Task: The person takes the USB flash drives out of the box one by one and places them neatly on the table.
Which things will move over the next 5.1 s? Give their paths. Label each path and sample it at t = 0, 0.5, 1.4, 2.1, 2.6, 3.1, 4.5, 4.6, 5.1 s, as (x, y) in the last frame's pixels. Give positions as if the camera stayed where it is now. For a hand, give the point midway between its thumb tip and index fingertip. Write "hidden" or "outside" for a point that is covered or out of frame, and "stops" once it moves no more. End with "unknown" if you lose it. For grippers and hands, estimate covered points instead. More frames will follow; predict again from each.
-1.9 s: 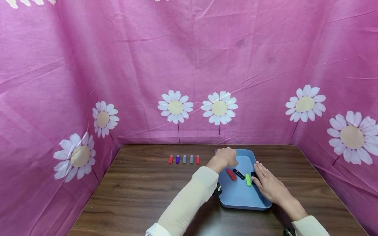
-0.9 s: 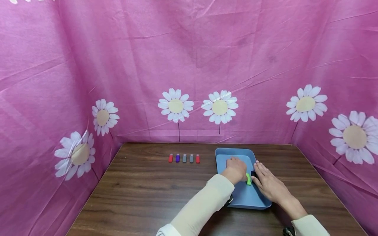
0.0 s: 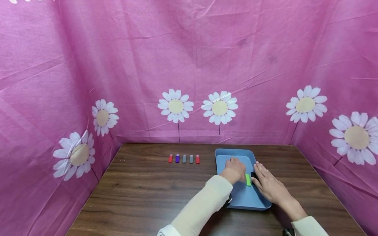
black USB drive with silver stripe: hidden hidden hidden (232, 165) (223, 160) (210, 162) (197, 173) stops
left hand: (249, 175) (248, 175) (247, 175) (239, 167) (230, 163) (216, 164) (202, 175) stops

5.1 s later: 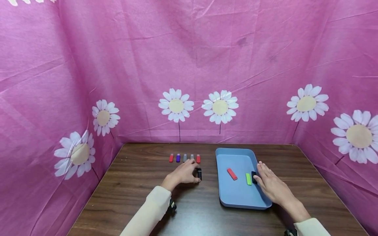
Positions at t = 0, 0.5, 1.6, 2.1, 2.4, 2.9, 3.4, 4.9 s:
left hand: (204, 177) (203, 175) (221, 162) (241, 164) (251, 167) (258, 176) (257, 181) (255, 180)

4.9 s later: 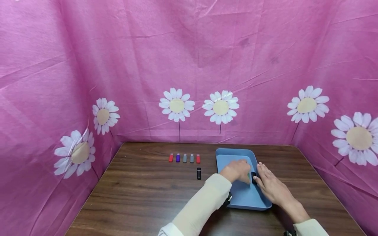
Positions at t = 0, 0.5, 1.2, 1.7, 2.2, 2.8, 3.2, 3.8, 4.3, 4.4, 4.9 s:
lime green USB drive: (249, 176) (244, 170) (232, 163) (223, 159) (215, 157) (205, 155) (199, 154) (191, 161) (191, 168) (191, 169) (193, 172)
left hand: (255, 181) (251, 175) (240, 167) (229, 162) (221, 158) (211, 157) (205, 157) (196, 163) (196, 170) (196, 171) (197, 175)

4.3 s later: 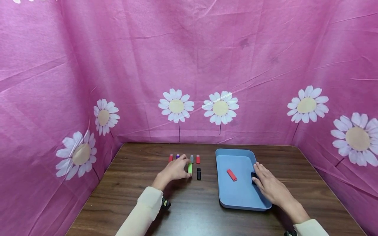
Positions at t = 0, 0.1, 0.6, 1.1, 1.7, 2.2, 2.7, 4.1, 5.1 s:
plain black USB drive: (253, 177) (253, 177) (253, 177) (253, 177) (253, 177) (253, 177) (253, 177) (255, 176) (244, 184)
left hand: (195, 171) (196, 172) (197, 176) (196, 176) (195, 170) (214, 163) (240, 164) (260, 179) (255, 180)

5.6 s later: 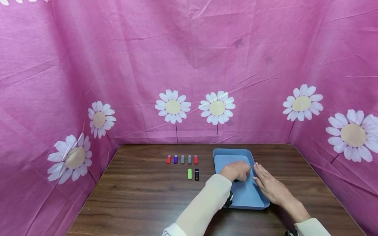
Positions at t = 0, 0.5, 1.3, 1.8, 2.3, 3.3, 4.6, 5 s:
plain black USB drive: (237, 180) (239, 177) (242, 172) (240, 169) (236, 166) (222, 157) (198, 155) (194, 157)
left hand: (252, 180) (248, 173) (248, 175) (246, 172) (243, 168) (229, 159) (204, 157) (200, 159)

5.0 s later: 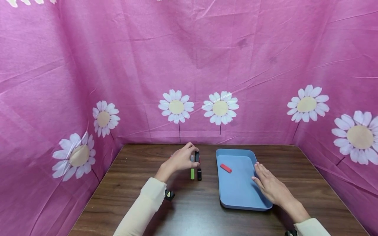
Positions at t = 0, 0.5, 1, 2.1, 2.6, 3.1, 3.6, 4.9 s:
plain black USB drive: (197, 157) (192, 160) (188, 164) (185, 173) (185, 173) (185, 173) hidden (184, 173)
left hand: (203, 159) (197, 162) (192, 166) (190, 176) (189, 175) (189, 175) (197, 167) (232, 171)

